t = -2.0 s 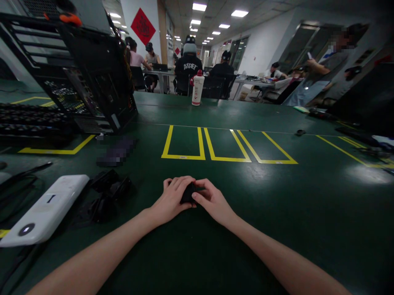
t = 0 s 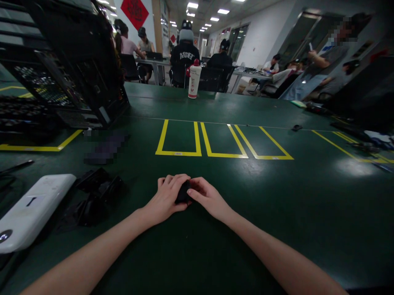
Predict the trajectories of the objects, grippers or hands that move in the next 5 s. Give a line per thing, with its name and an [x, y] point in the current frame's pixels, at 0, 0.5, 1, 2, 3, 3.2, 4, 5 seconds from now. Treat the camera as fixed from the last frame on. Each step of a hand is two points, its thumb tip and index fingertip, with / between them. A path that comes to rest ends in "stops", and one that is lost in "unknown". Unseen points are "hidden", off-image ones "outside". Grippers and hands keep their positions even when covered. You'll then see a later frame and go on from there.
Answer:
left hand: [187, 202]/[193, 180] [189, 200]/[193, 179] [189, 199]/[194, 178] [188, 199]/[194, 178] [189, 200]/[194, 179] [189, 200]/[194, 179] [188, 200]/[194, 179] [187, 199]/[192, 170]

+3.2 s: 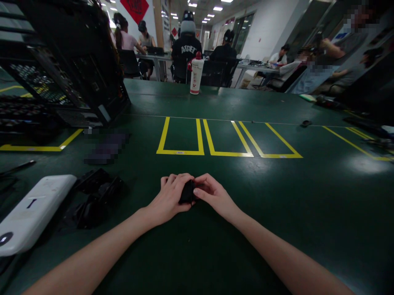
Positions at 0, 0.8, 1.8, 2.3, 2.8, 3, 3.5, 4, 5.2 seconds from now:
left hand: [191, 202]/[196, 180] [190, 202]/[196, 180] [189, 202]/[193, 171] stops
right hand: [196, 192]/[194, 184] [195, 200]/[193, 185] [195, 199]/[193, 185] [195, 197]/[192, 184] [194, 196]/[194, 185] [194, 198]/[192, 184] [195, 194]/[193, 182] [195, 195]/[192, 183] [195, 198]/[192, 184]

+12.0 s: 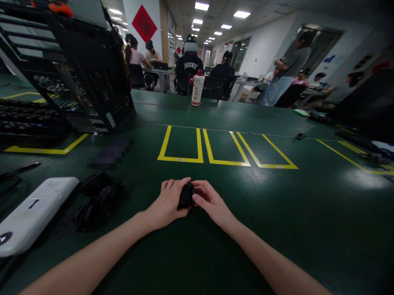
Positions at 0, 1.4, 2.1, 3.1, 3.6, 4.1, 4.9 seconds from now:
small black plastic mount: [186, 196] [186, 196] [186, 195] [183, 209] [60, 151] [54, 169] [54, 169]
small black plastic mount: [113, 193] [113, 193] [113, 193] [113, 193] [113, 193] [113, 193] [182, 198]
left hand: [187, 207]/[192, 180] [187, 207]/[192, 180] [188, 207]/[192, 180] [190, 220]/[198, 203] [80, 153]/[75, 145] [84, 171]/[89, 145] [186, 211]/[187, 185]
right hand: [195, 196]/[192, 185] [194, 203]/[192, 190] [195, 198]/[192, 188] [192, 204]/[190, 197] [195, 197]/[191, 198] [195, 196]/[191, 198] [194, 201]/[190, 195]

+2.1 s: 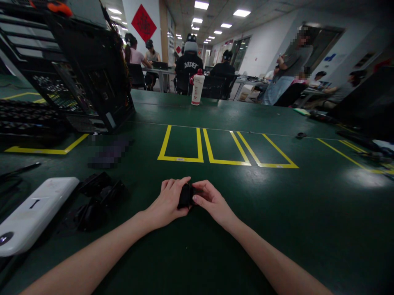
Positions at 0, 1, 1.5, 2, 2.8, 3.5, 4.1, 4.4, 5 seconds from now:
small black plastic mount: [187, 195] [184, 208] [61, 151] [54, 169] stops
small black plastic mount: [114, 193] [114, 193] [114, 193] [114, 193] [182, 198] [188, 203] stops
left hand: [188, 207]/[192, 179] [191, 220]/[198, 202] [80, 153]/[76, 145] [84, 171]/[89, 145] [186, 210]/[187, 184] [193, 216]/[198, 184] [191, 215]/[196, 192] stops
right hand: [195, 198]/[193, 187] [192, 203]/[191, 196] [196, 196]/[191, 198] [196, 196]/[191, 198] [194, 200]/[191, 194] [193, 200]/[190, 195] stops

